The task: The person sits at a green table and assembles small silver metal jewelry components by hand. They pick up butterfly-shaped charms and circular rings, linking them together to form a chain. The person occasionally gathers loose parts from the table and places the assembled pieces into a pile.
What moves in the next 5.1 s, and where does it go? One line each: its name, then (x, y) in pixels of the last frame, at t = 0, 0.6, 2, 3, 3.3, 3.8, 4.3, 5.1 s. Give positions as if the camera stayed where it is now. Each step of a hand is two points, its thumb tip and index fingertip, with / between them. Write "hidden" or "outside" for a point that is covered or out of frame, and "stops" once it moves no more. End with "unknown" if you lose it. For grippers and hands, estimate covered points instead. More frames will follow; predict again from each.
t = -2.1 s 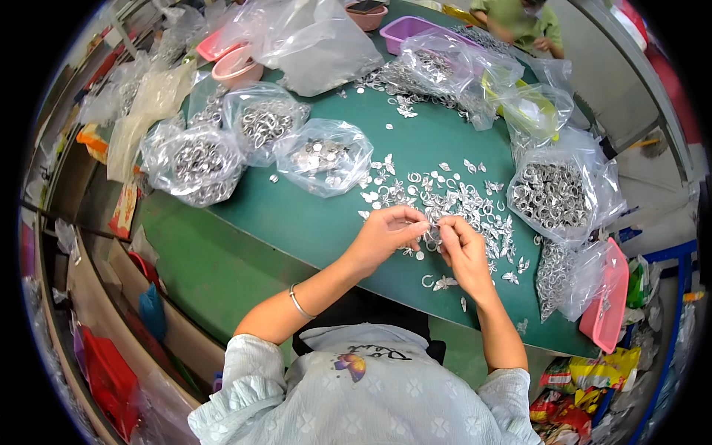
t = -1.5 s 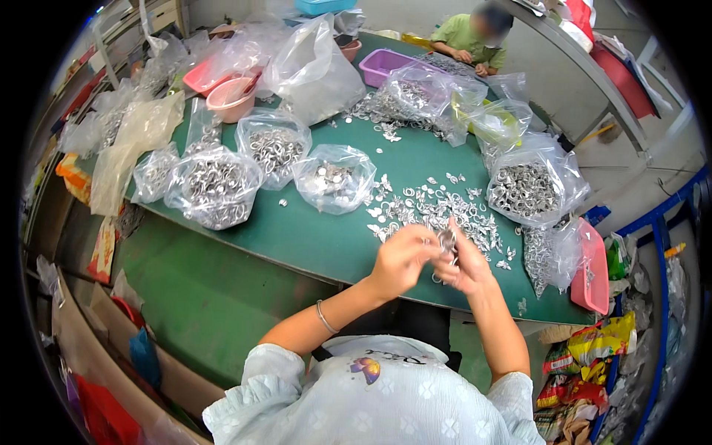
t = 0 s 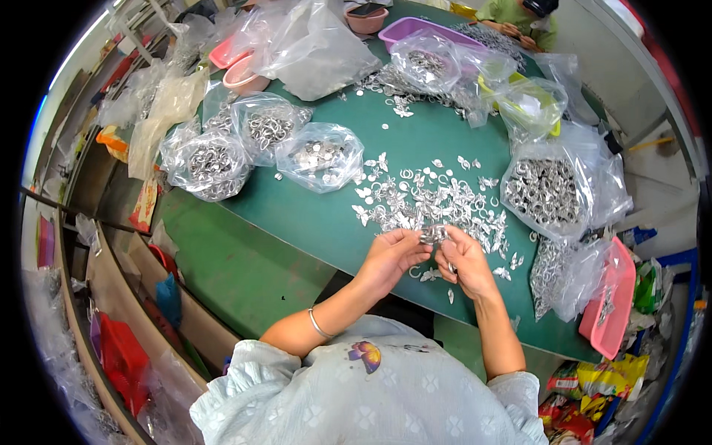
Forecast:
bunch of linked silver rings: (434, 236) (430, 255) (439, 248) (438, 250) (435, 252) (435, 254) (437, 248) (440, 245)
left hand: (417, 234)/(423, 237) (413, 249)/(418, 257) (427, 256)/(428, 244) (422, 258)/(434, 238) (422, 260)/(435, 240) (423, 262)/(431, 247) (427, 245)/(427, 239) (421, 245)/(422, 239)
right hand: (445, 238)/(429, 232) (433, 255)/(428, 257) (441, 252)/(440, 247) (451, 247)/(438, 258) (445, 251)/(434, 257) (439, 254)/(437, 249) (448, 247)/(439, 246) (446, 248)/(442, 245)

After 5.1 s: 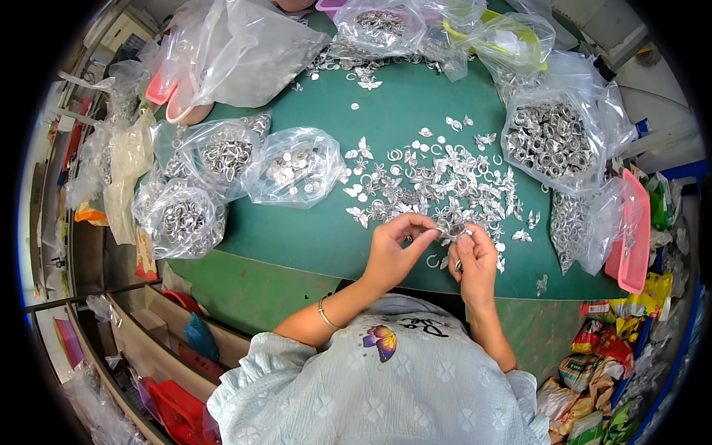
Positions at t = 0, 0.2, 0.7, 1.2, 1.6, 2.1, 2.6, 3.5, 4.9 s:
bunch of linked silver rings: (453, 231) (451, 234) (449, 230) (447, 238) (452, 238) (452, 241) (454, 250) (447, 248) (456, 232)
small silver ring: hidden hidden hidden hidden hidden hidden hidden (445, 275) (451, 291)
left hand: (433, 236)/(432, 229) (433, 229)/(435, 226) (429, 224)/(435, 225) (433, 234)/(434, 228) (436, 247)/(442, 227) (435, 242)/(441, 234) (437, 239)/(444, 233) (433, 233)/(444, 237) (440, 222)/(448, 221)
right hand: (460, 234)/(455, 230) (462, 232)/(450, 235) (450, 243)/(459, 228) (457, 235)/(462, 233) (458, 238)/(463, 241) (458, 241)/(459, 242) (457, 251)/(454, 246) (451, 255)/(450, 251) (454, 241)/(455, 226)

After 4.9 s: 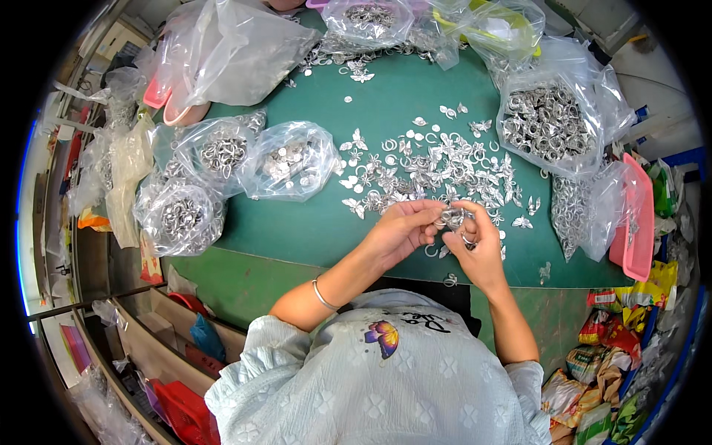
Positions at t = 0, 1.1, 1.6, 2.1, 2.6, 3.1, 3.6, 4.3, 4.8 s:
bunch of linked silver rings: (453, 219) (451, 237) (445, 225) (444, 225) (446, 232) (451, 232) (444, 231) (438, 229) (447, 229)
left hand: (436, 210)/(444, 208) (435, 222)/(440, 218) (432, 221)/(439, 225) (439, 224)/(445, 219) (433, 223)/(438, 223) (436, 231)/(442, 223) (429, 219)/(435, 219) (426, 222)/(431, 225) (437, 236)/(434, 225)
right hand: (451, 229)/(452, 213) (458, 220)/(443, 248) (447, 228)/(445, 221) (454, 223)/(454, 221) (454, 217)/(448, 227) (457, 216)/(453, 225) (454, 223)/(447, 223) (444, 228)/(438, 221) (452, 216)/(450, 229)

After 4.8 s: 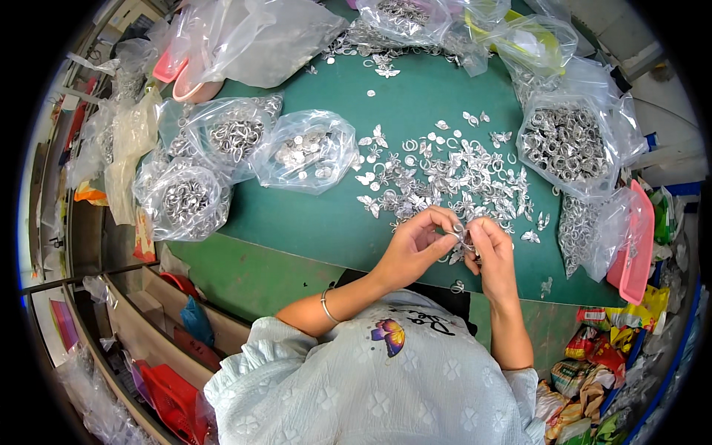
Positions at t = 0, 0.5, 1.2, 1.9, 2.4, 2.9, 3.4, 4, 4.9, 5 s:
left hand: (454, 244)/(452, 233) (446, 240)/(459, 230) (448, 243)/(444, 230) (453, 252)/(453, 233) (448, 253)/(448, 244) (446, 243)/(449, 242) (440, 217)/(446, 222) (444, 234)/(459, 221) (435, 233)/(445, 231) (435, 232)/(443, 225)
right hand: (470, 225)/(466, 238) (467, 229)/(462, 240) (466, 228)/(469, 231) (463, 228)/(472, 225) (476, 223)/(474, 230) (463, 232)/(460, 222) (455, 236)/(462, 220) (474, 225)/(460, 225) (472, 231)/(456, 235) (467, 233)/(456, 234)

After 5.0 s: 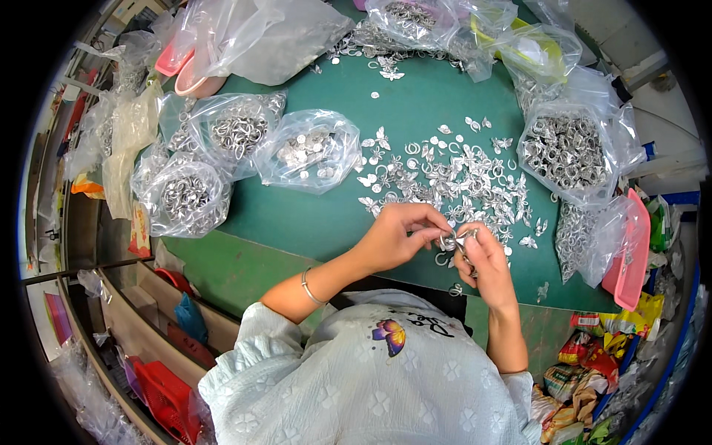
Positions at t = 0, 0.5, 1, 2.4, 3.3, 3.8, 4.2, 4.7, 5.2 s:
bunch of linked silver rings: (455, 244) (451, 242) (457, 248) (466, 242) (467, 236) (466, 246) (457, 236) (465, 239) (464, 240)
left hand: (436, 235)/(444, 228) (438, 236)/(443, 227) (445, 243)/(451, 236) (448, 242)/(453, 228) (445, 239)/(449, 225) (447, 245)/(445, 237) (441, 233)/(447, 223) (447, 241)/(449, 232) (444, 240)/(445, 235)
right hand: (468, 236)/(456, 237) (468, 233)/(452, 239) (468, 235)/(451, 243) (479, 221)/(457, 236) (477, 215)/(462, 250) (474, 224)/(457, 251) (456, 240)/(458, 231) (449, 248)/(462, 229) (452, 251)/(461, 232)

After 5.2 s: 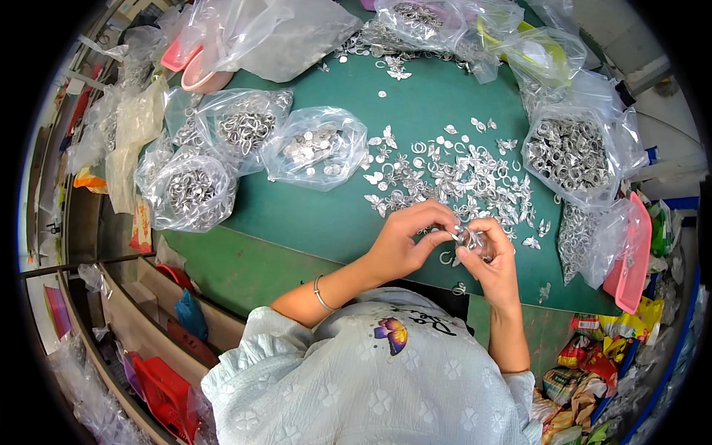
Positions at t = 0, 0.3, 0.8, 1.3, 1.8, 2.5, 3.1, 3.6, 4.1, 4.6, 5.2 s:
bunch of linked silver rings: (469, 239) (459, 231) (456, 228) (458, 242) (465, 229) (483, 240) (485, 250) (487, 246) (510, 267) (526, 281) (510, 267)
small silver ring: (461, 289) (461, 289) (461, 289) (461, 289) (461, 289) (461, 289) (461, 289) (461, 289) (461, 290) (450, 270) (437, 245)
left hand: (449, 238)/(450, 233) (443, 224)/(444, 218) (443, 217)/(446, 213) (438, 235)/(446, 229) (443, 224)/(465, 207) (465, 240)/(472, 229) (465, 235)/(476, 233) (472, 238)/(473, 234) (461, 285)/(477, 264) (448, 256)/(458, 248) (440, 241)/(453, 233)
right hand: (457, 249)/(466, 231) (461, 240)/(464, 224) (469, 222)/(460, 222) (464, 242)/(463, 234) (477, 225)/(465, 227) (493, 235)/(484, 239) (491, 238)/(484, 251) (481, 248)/(486, 246) (642, 272)/(634, 278) (510, 272)/(513, 268) (515, 250)/(509, 256)

